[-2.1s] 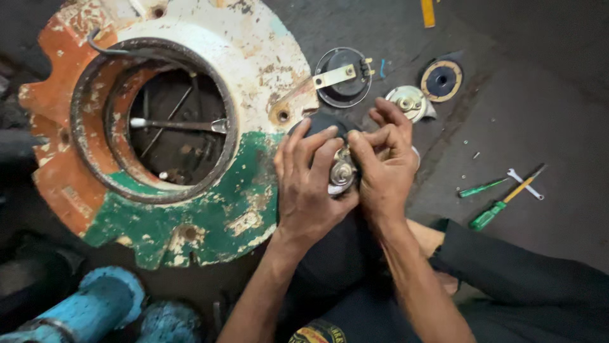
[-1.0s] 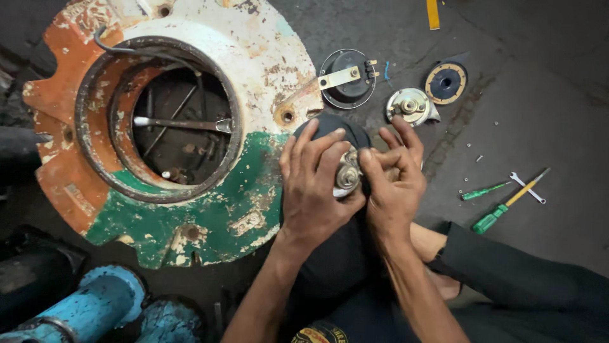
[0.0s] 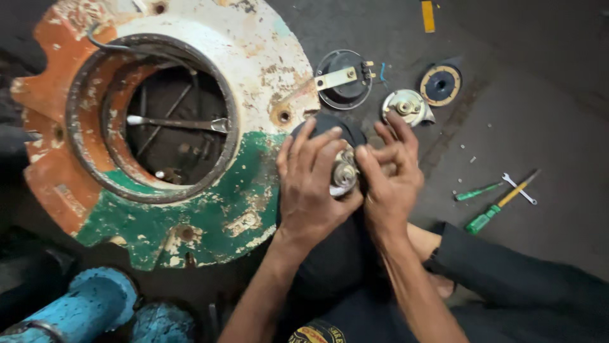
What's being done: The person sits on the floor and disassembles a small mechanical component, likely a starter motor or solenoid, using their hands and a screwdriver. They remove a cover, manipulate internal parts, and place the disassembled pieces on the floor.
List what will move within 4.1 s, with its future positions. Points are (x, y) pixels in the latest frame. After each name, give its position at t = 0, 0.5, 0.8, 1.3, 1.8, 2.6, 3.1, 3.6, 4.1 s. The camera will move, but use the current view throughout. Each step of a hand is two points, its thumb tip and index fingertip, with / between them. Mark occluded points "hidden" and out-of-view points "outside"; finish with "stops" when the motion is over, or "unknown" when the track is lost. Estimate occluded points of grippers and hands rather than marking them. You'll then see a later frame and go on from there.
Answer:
small dark piece of sandpaper: hidden hidden hidden hidden hidden (389, 170) (393, 170) (375, 186) (361, 183)
left hand: (357, 182)/(345, 143) (356, 184)/(347, 145) (358, 184)/(347, 145) (359, 180)/(347, 143) (357, 181)/(347, 145) (355, 182)/(343, 141) (354, 188)/(349, 146) (316, 195)/(356, 150) (334, 212)/(362, 165)
right hand: (363, 148)/(368, 156) (359, 149)/(365, 156) (361, 150)/(366, 155) (363, 152)/(368, 154) (363, 151)/(369, 158) (397, 152)/(399, 159) (404, 153)/(405, 161) (384, 184)/(383, 188) (367, 181)/(368, 186)

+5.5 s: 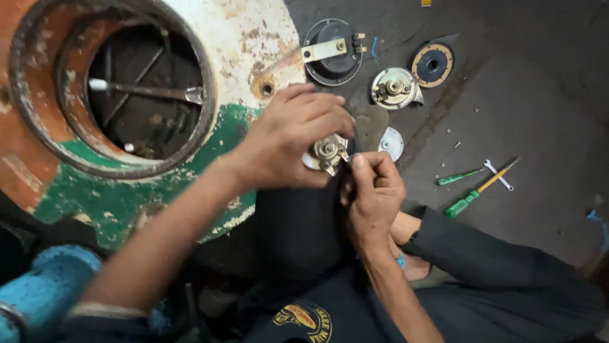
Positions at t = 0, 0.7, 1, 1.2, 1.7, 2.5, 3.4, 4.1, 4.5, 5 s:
round silver horn body with terminals: (326, 151) (328, 208) (350, 206) (380, 211) (406, 201) (365, 143) (359, 202) (352, 202) (347, 203) (341, 201)
small dark piece of sandpaper: (350, 159) (337, 242) (338, 236) (355, 236) (392, 220) hidden hidden (378, 191) (371, 189) hidden
crumpled blue rag: (401, 262) (401, 262) (401, 262) (401, 262) (401, 262) (388, 251) (503, 184) (495, 157) stops
left hand: (327, 166)/(345, 132) (343, 216)/(338, 183) (364, 215)/(367, 181) (390, 221)/(401, 190) (421, 207)/(442, 171) (385, 151)/(385, 109) (372, 207)/(369, 177) (368, 202)/(351, 178) (368, 195)/(348, 177) (357, 206)/(345, 178)
right hand: (359, 156)/(354, 165) (341, 240)/(337, 246) (343, 237)/(339, 241) (361, 235)/(356, 239) (397, 224)/(391, 221) (413, 266)/(406, 250) (508, 213)/(510, 196) (381, 186)/(380, 175) (368, 187)/(372, 177) (361, 180)/(381, 165)

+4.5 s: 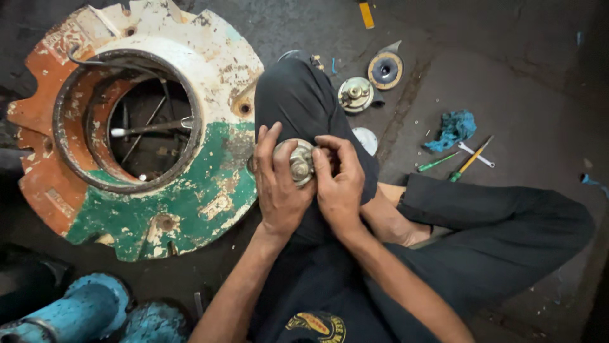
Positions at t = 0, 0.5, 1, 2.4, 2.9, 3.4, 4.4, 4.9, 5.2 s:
small dark piece of sandpaper: (321, 152) hidden hidden hidden hidden hidden (319, 140) (343, 135) (334, 153)
left hand: (319, 157)/(291, 137) (313, 170)/(289, 139) (312, 167)/(290, 137) (310, 163)/(289, 132) (312, 170)/(290, 139) (310, 164)/(289, 135) (313, 169)/(290, 138) stops
right hand: (318, 151)/(320, 142) (313, 148)/(329, 135) (310, 148)/(350, 119) (316, 144)/(350, 119) (314, 140)/(346, 120) (318, 138)/(348, 120) (327, 149)/(330, 144) (341, 138)/(345, 140) (337, 153)/(339, 138)

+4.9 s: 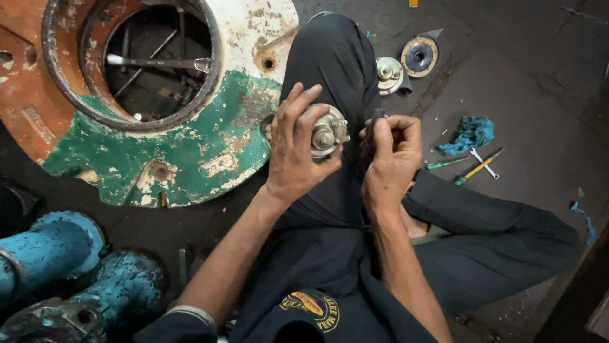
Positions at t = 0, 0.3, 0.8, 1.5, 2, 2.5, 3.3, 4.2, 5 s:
small dark piece of sandpaper: (378, 116) (364, 133) (369, 151) (386, 132) (348, 128) hidden hidden hidden hidden
right hand: (375, 119)/(378, 122) (367, 135)/(373, 119) (377, 131)/(376, 122) (378, 135)/(380, 115) (353, 127)/(356, 119) (343, 112)/(349, 111) stops

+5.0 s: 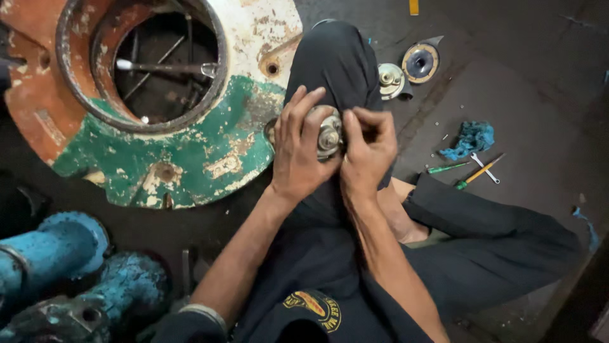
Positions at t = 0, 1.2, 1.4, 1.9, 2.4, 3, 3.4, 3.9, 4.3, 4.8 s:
round silver horn body with terminals: (328, 135) (328, 133) (328, 135) (327, 131) (308, 131) (278, 117) (320, 125) (330, 114) stops
small dark piece of sandpaper: hidden hidden hidden (354, 118) (373, 141) (368, 128) (364, 118) (358, 105) (352, 94) (352, 98)
left hand: (340, 147)/(330, 110) (342, 145)/(329, 108) (341, 146)/(330, 110) (341, 142)/(325, 103) (326, 141)/(299, 105) (298, 117)/(270, 88) (334, 133)/(315, 90) (348, 127)/(330, 81) (348, 124)/(333, 80) (343, 121)/(334, 79)
right hand: (347, 116)/(353, 119) (353, 117)/(359, 121) (349, 117)/(355, 121) (360, 116)/(365, 119) (380, 142)/(375, 140) (404, 34)/(393, 39) (397, 99)/(394, 100) (365, 108)/(363, 104) (354, 96)/(358, 93) (354, 92)/(356, 94)

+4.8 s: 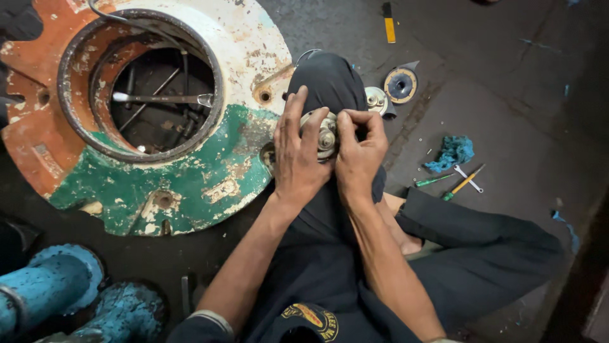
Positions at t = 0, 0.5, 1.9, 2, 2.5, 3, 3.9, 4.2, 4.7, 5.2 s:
small dark piece of sandpaper: (341, 122) (341, 125) (368, 140) (368, 140) (302, 275) (294, 287) (352, 174) (365, 149) (350, 128) (347, 129)
left hand: (335, 144)/(325, 107) (339, 146)/(322, 109) (333, 154)/(343, 112) (332, 154)/(343, 112) (333, 155)/(344, 112) (334, 154)/(343, 112) (333, 155)/(344, 111) (336, 151)/(341, 108) (341, 142)/(318, 103) (339, 140)/(316, 102)
right hand: (343, 117)/(345, 119) (344, 122)/(346, 123) (370, 141)/(369, 142) (369, 143)/(370, 142) (294, 267)/(303, 276) (270, 290)/(284, 281) (297, 248)/(306, 223) (366, 149)/(366, 144) (359, 128)/(356, 128) (348, 125)/(346, 127)

